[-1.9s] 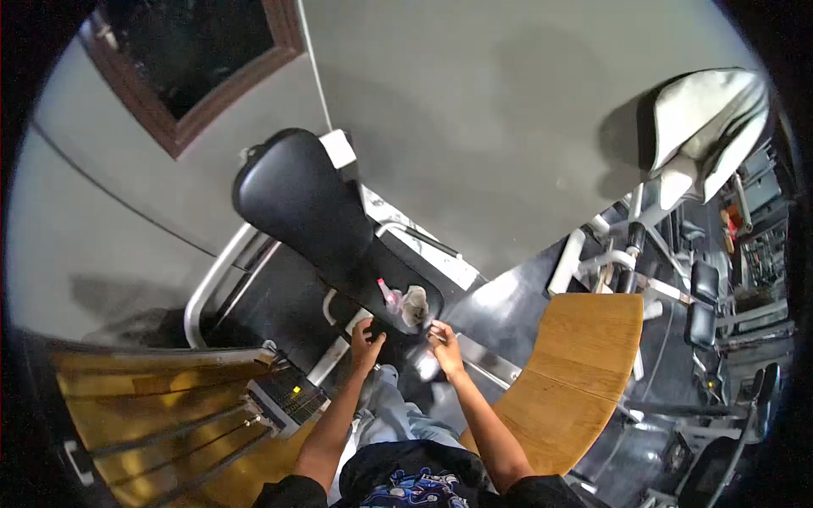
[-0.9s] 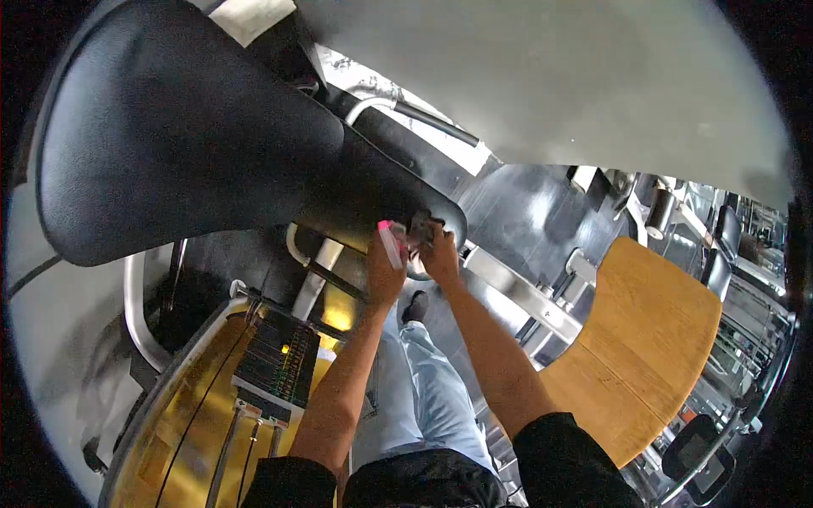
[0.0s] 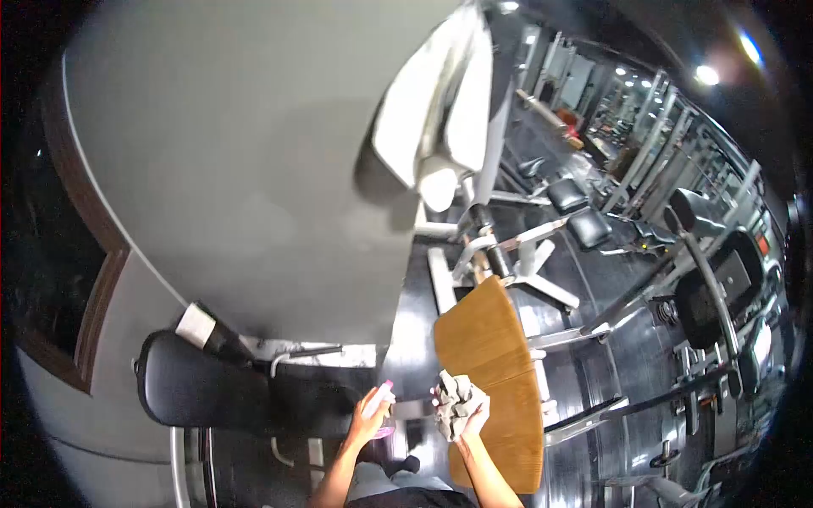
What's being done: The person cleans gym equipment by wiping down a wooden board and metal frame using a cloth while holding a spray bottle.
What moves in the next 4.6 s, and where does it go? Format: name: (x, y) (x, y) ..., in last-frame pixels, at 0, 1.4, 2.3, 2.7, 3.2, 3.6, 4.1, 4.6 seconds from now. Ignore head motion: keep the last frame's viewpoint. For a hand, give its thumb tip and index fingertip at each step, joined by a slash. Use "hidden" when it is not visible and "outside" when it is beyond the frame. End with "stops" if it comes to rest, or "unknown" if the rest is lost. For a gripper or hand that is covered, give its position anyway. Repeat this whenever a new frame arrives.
pink spray bottle: (380, 411) (433, 338) (450, 317) (449, 317) (445, 315) (449, 310) (452, 305) (450, 290)
gray cleaning cloth: (457, 403) (497, 372) (498, 318) (498, 313) (508, 310) (508, 309) (513, 313) (492, 307)
left hand: (388, 400)/(391, 397) (458, 318)/(465, 313) (474, 298)/(474, 302) (472, 296)/(470, 299) (469, 296)/(467, 300) (473, 291)/(470, 297) (475, 287)/(470, 296) (469, 282)/(465, 284)
right hand: (484, 391)/(455, 385) (500, 362)/(500, 357) (497, 323)/(504, 304) (498, 318)/(505, 298) (513, 299)/(519, 293) (512, 297)/(518, 292) (516, 302)/(524, 299) (486, 302)/(503, 297)

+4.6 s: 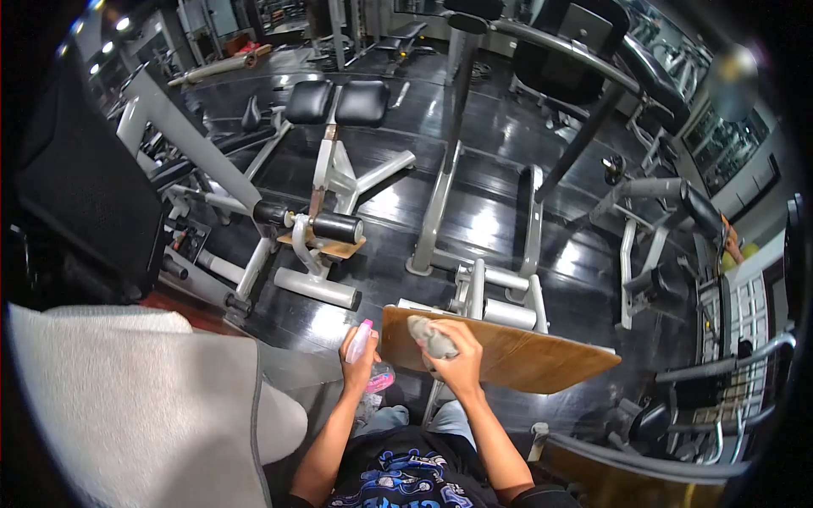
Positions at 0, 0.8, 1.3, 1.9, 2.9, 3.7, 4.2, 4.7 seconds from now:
pink spray bottle: (372, 357) (367, 356) (365, 354) (365, 351) (385, 345) (382, 343) (384, 342) (392, 332)
gray cleaning cloth: (432, 338) (412, 331) (405, 329) (409, 325) (426, 327) (435, 338) (441, 335) (451, 335)
left hand: (375, 334)/(375, 338) (376, 329)/(380, 322) (375, 329)/(378, 320) (375, 330)/(377, 315) (396, 326)/(400, 320) (395, 326)/(398, 325) (395, 326)/(399, 324) (408, 320)/(411, 309)
right hand: (424, 346)/(433, 325) (415, 338)/(415, 320) (408, 337)/(407, 317) (411, 333)/(410, 314) (427, 332)/(429, 315) (434, 341)/(435, 327) (440, 339)/(444, 324) (450, 337)/(455, 324)

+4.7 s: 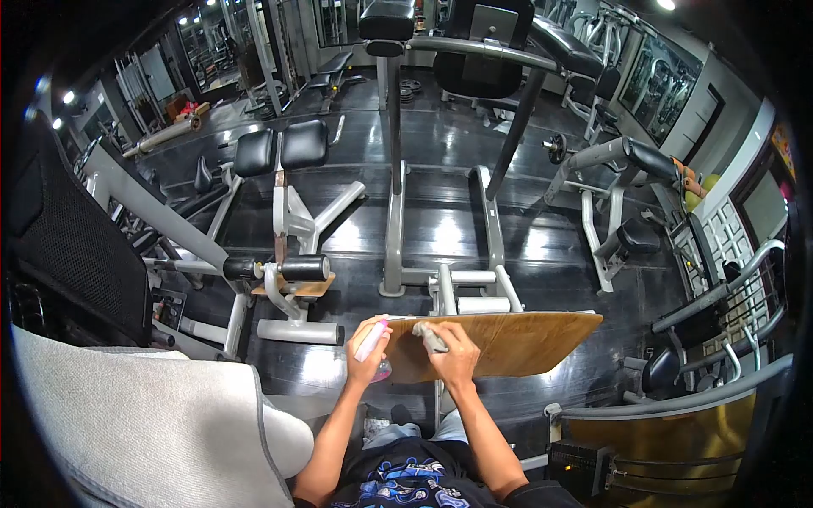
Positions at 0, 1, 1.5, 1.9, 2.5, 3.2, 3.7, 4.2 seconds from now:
pink spray bottle: (375, 348) (390, 345) (391, 344) (393, 345) (397, 346) (394, 346) (416, 344) (422, 343)
gray cleaning cloth: (429, 337) (436, 341) (440, 344) (439, 351) (445, 347) (459, 332) (470, 333) (467, 334)
left hand: (386, 333)/(387, 322) (403, 334)/(408, 328) (403, 335)/(408, 329) (404, 333)/(409, 326) (407, 331)/(410, 325) (409, 334)/(413, 331) (433, 337)/(435, 330) (439, 335)/(440, 329)
right hand: (429, 339)/(430, 325) (435, 346)/(435, 332) (441, 348)/(440, 334) (440, 353)/(438, 341) (448, 351)/(444, 337) (457, 334)/(461, 320) (468, 334)/(472, 322) (466, 333)/(468, 322)

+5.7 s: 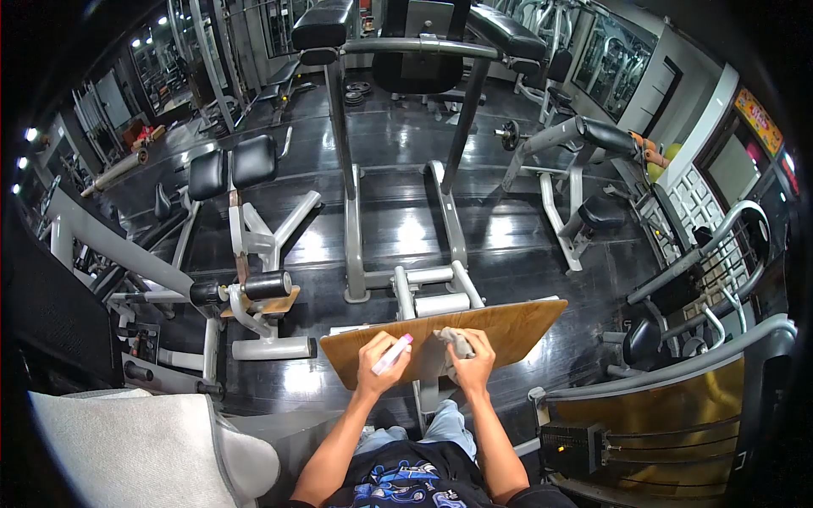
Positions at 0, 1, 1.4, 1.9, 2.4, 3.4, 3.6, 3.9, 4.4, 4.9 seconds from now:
gray cleaning cloth: (456, 344) (440, 342) (449, 334) (451, 332) (457, 332) (463, 333) (459, 342) (465, 332) (470, 333) (474, 332)
left hand: (406, 347)/(401, 348) (409, 344)/(406, 338) (410, 332)/(412, 326) stops
right hand: (451, 345)/(456, 331) (440, 344)/(441, 332) (442, 332)/(450, 321) (444, 331)/(454, 322) (449, 330)/(458, 321) (456, 332)/(464, 322) (452, 342)/(459, 331) (460, 331)/(468, 321) (465, 329)/(474, 322) (471, 330)/(480, 320)

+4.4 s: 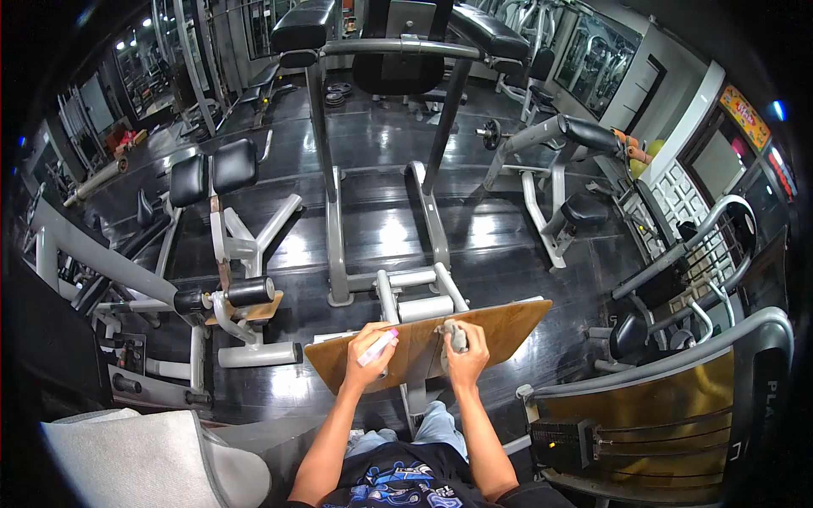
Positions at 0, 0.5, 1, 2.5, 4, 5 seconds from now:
pink spray bottle: (377, 349) (377, 349) (378, 350) (439, 343) stops
gray cleaning cloth: (455, 337) (459, 335) (460, 337) (473, 328) (488, 332) (499, 328)
left hand: (394, 342)/(394, 335) (394, 342)/(393, 336) (392, 340)/(392, 336) (453, 334)/(449, 329) (451, 322)/(449, 316) (455, 321)/(453, 319)
right hand: (449, 333)/(458, 325) (455, 334)/(464, 323) (455, 331)/(463, 324) (475, 332)/(474, 317) (486, 332)/(486, 322) (498, 328)/(500, 320)

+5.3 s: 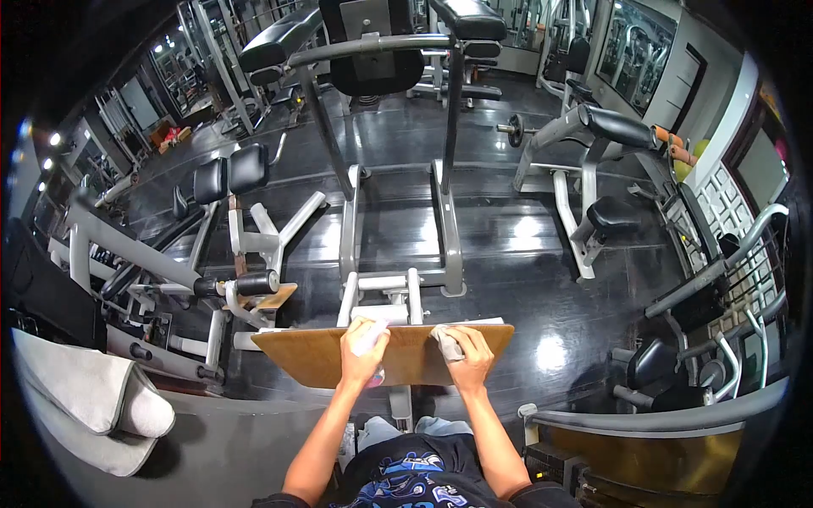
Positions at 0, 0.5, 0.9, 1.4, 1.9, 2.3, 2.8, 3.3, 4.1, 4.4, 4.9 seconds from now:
pink spray bottle: (370, 348) (413, 340) (412, 343) (412, 345) (412, 344) (415, 341) (446, 341) stops
gray cleaning cloth: (447, 343) (452, 340) (464, 345) (471, 344) (475, 344) (481, 346) (488, 346) (493, 343) (495, 356) (502, 349) (508, 347)
left hand: (384, 333)/(383, 326) (426, 338)/(426, 330) (427, 341)/(427, 331) (426, 341)/(427, 334) (426, 340)/(427, 333) (429, 337)/(427, 332) (459, 341)/(460, 333) stops
right hand: (443, 338)/(447, 331) (449, 339)/(453, 330) (456, 347)/(463, 335) (461, 344)/(470, 332) (466, 344)/(476, 331) (473, 346)/(483, 334) (481, 345)/(491, 336) (488, 338)/(498, 331) (496, 345)/(503, 341) (505, 338)/(513, 334) (509, 337)/(517, 333)

